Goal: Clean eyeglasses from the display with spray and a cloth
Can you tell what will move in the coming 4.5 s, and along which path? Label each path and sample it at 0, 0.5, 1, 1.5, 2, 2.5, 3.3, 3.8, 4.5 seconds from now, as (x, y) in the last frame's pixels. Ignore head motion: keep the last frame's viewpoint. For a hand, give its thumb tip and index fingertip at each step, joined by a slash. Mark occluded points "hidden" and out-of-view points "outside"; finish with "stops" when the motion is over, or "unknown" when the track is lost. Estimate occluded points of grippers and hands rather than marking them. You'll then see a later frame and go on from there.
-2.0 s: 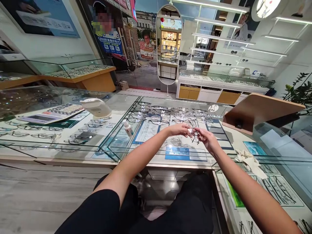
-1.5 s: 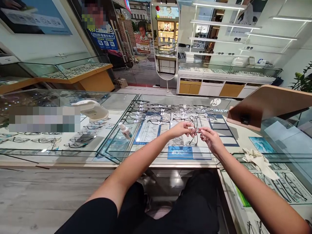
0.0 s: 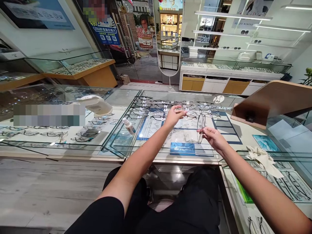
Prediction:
thin dark-framed eyeglasses: (201, 129) (204, 128) (204, 126) (203, 128) (205, 130) (206, 133) (200, 143) (196, 145) (198, 143)
small white spray bottle: (129, 126) (129, 126) (129, 126) (129, 126) (129, 126) (129, 126) (151, 141) (174, 139) (178, 136)
left hand: (188, 112)/(182, 108) (191, 115)/(189, 115) (189, 113)/(187, 113) (193, 123)/(189, 127) (184, 133)/(180, 135) (161, 136)/(159, 138) (151, 133)/(153, 137) (176, 128)/(178, 140) (186, 133)/(181, 141)
right hand: (203, 129)/(202, 132) (206, 126)/(205, 129) (206, 127)/(208, 130) (206, 129)/(205, 130) (210, 129)/(209, 128) (210, 133)/(208, 134) (200, 142)/(201, 141) (195, 144)/(196, 144) (197, 140)/(198, 141)

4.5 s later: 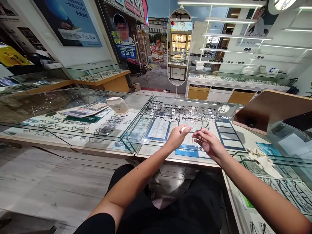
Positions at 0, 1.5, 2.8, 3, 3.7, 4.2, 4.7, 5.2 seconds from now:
thin dark-framed eyeglasses: (200, 135) (255, 124) (264, 130) (248, 132) (207, 138) (205, 141) stops
small white spray bottle: (184, 131) (136, 121) (136, 124) stops
cream cleaning cloth: (261, 161) hidden (218, 140) (197, 132) (166, 140) (169, 142) (167, 140) (164, 138)
left hand: (190, 128)/(187, 136) (143, 124)/(132, 118) (217, 132)/(215, 135) (197, 128)/(196, 127) (163, 131)/(158, 133) (167, 139)/(167, 135) unknown
right hand: (199, 132)/(201, 135) (260, 121)/(258, 123) (269, 128)/(267, 129) (251, 132)/(250, 134) (206, 138)/(209, 141) (205, 140)/(208, 142) stops

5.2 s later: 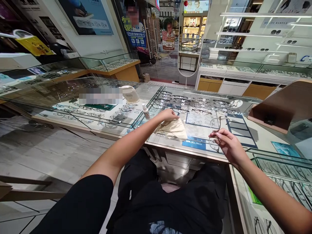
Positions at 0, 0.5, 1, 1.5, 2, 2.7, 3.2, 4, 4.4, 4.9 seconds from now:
thin dark-framed eyeglasses: (215, 133) (216, 132) (219, 131) (221, 131) (216, 132) (204, 103) (192, 84) (187, 92) (184, 95) (184, 96)
cream cleaning cloth: (173, 128) (172, 128) (183, 124) (206, 140) (208, 141) (211, 102) (195, 82) (187, 89) (185, 92) (186, 93)
left hand: (179, 120)/(174, 119) (179, 121)/(178, 115) (189, 111)/(188, 114) (221, 124)/(216, 123) (217, 125)/(203, 131) (207, 103)/(204, 104) (194, 82)/(194, 82) (186, 89)/(188, 89) (184, 86)/(185, 93) (186, 88)/(186, 93)
right hand: (216, 133)/(218, 136) (217, 132)/(218, 135) (219, 131)/(221, 134) (221, 133)/(222, 137) (217, 135)/(216, 139) (204, 108)/(203, 111) (191, 87)/(190, 88) (188, 95)/(187, 98) (184, 97)/(184, 98) (185, 97)/(184, 98)

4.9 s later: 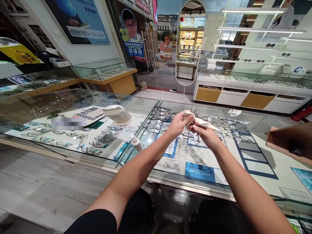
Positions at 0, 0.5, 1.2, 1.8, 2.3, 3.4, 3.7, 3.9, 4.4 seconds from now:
thin dark-framed eyeglasses: (192, 124) (191, 122) (192, 122) (193, 120) (196, 118) (200, 127) (195, 129) (197, 122) (197, 117)
cream cleaning cloth: (194, 120) (194, 119) (192, 119) (193, 117) (193, 116) (186, 150) (198, 147) (198, 136) (198, 134)
left hand: (196, 117)/(193, 119) (195, 116)/(193, 118) (191, 112)/(192, 118) (194, 115)/(193, 118) (195, 115)/(194, 117) (193, 127)/(190, 135) (195, 135)/(195, 138) (196, 126)/(200, 127) (199, 131)/(201, 126)
right hand: (193, 126)/(190, 125) (193, 126)/(190, 125) (193, 125)/(191, 124) (194, 124)/(191, 124) (195, 124)/(192, 124) (208, 138)/(206, 141) (205, 134)/(198, 133) (203, 121)/(199, 120) (198, 119)/(197, 120)

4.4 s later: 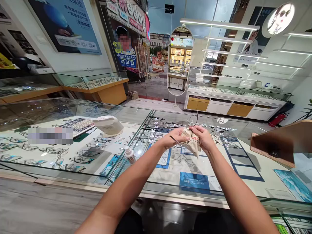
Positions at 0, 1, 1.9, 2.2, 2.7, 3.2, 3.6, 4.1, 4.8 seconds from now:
thin dark-framed eyeglasses: (191, 127) (191, 126) (191, 126) (191, 127) (190, 126) (190, 126) (190, 128) (188, 135) (186, 132)
cream cleaning cloth: (192, 142) hidden (190, 144) (191, 144) (188, 146) (187, 144) (184, 132) (185, 130) (183, 132)
right hand: (191, 128)/(190, 129) (192, 127)/(192, 130) (192, 128)/(192, 130) (192, 127)/(191, 130) (192, 128)/(192, 130) (192, 127)/(191, 128) (192, 128)/(190, 130) (188, 132)/(187, 134) (188, 132)/(187, 136)

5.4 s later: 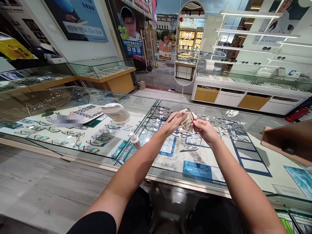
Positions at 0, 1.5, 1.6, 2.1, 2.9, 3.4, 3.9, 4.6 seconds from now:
thin dark-framed eyeglasses: (191, 122) (191, 123) (190, 123) (190, 124) (195, 125) (204, 139) (197, 125) (198, 112)
cream cleaning cloth: hidden (188, 121) (186, 122) (185, 125) (185, 126) (184, 142) (195, 137) (193, 122)
right hand: (193, 121)/(191, 126) (194, 121)/(192, 126) (193, 122)/(191, 127) (192, 124)/(189, 127) (198, 121)/(195, 123) (205, 140)/(206, 143) (203, 125)/(202, 129) (198, 114)/(198, 117)

